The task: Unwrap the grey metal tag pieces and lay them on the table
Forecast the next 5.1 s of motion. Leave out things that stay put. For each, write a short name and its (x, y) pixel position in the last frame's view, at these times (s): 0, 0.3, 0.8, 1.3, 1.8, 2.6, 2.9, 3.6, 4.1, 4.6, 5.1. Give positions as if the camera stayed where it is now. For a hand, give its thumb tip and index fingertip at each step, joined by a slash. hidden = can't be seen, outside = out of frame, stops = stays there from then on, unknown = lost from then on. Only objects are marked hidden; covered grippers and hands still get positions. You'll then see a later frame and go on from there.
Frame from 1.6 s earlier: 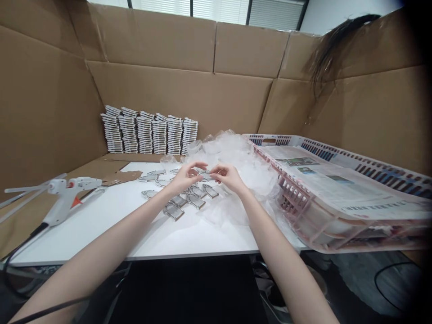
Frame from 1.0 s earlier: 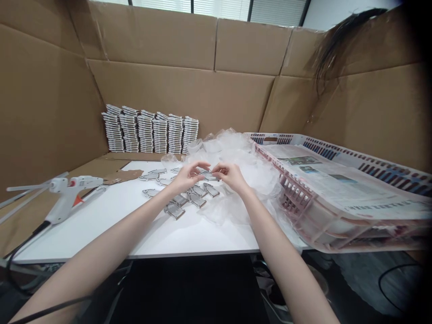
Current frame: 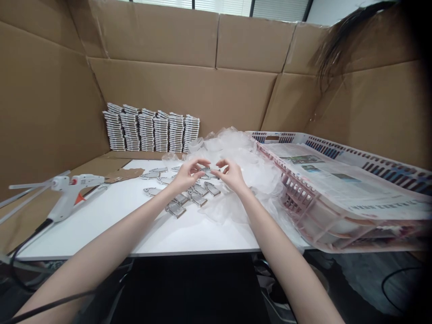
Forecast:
grey metal tag: (207, 174) (205, 173) (203, 174) (204, 174) (206, 173) (201, 173) (201, 172) (202, 173) (215, 177) (220, 185) (216, 186)
left hand: (206, 173)/(209, 165) (207, 171)/(208, 163) (206, 172)/(206, 164) (206, 172)/(206, 164) (209, 171)/(209, 165) (206, 171)/(207, 163) (206, 170)/(206, 163) (205, 170)/(206, 163) (215, 175)/(219, 171) (220, 182)/(224, 177) (203, 173)/(209, 173)
right hand: (211, 171)/(215, 168) (210, 170)/(212, 172) (208, 172)/(209, 173) (222, 159)/(222, 161) (213, 174)/(215, 167) (213, 176)/(216, 173) (214, 174)/(216, 174) (222, 165)/(225, 167) (235, 165)/(235, 165) (237, 172)/(232, 167) (236, 180)/(236, 179)

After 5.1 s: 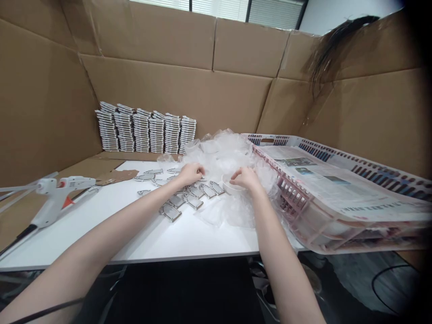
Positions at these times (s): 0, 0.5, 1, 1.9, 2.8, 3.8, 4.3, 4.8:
grey metal tag: hidden hidden hidden (194, 176) (188, 180) (182, 180) (166, 191) (152, 196)
left hand: (199, 175)/(205, 174) (201, 177)/(202, 169) (196, 174)/(198, 165) (183, 180)/(186, 178) (179, 184)/(179, 184) (185, 182)/(181, 173) (160, 188)/(165, 183) (143, 201)/(147, 200)
right hand: (232, 182)/(232, 181) (231, 182)/(233, 181) (243, 156)/(242, 160) (198, 175)/(201, 176) (191, 177)/(197, 180) (186, 182)/(193, 178) (200, 168)/(203, 169) (214, 170)/(213, 172)

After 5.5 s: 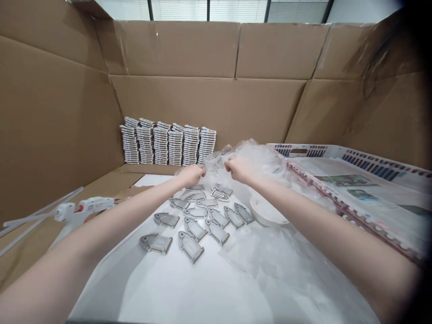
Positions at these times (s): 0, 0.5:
right hand: (236, 171)/(227, 173) (242, 171)/(238, 170)

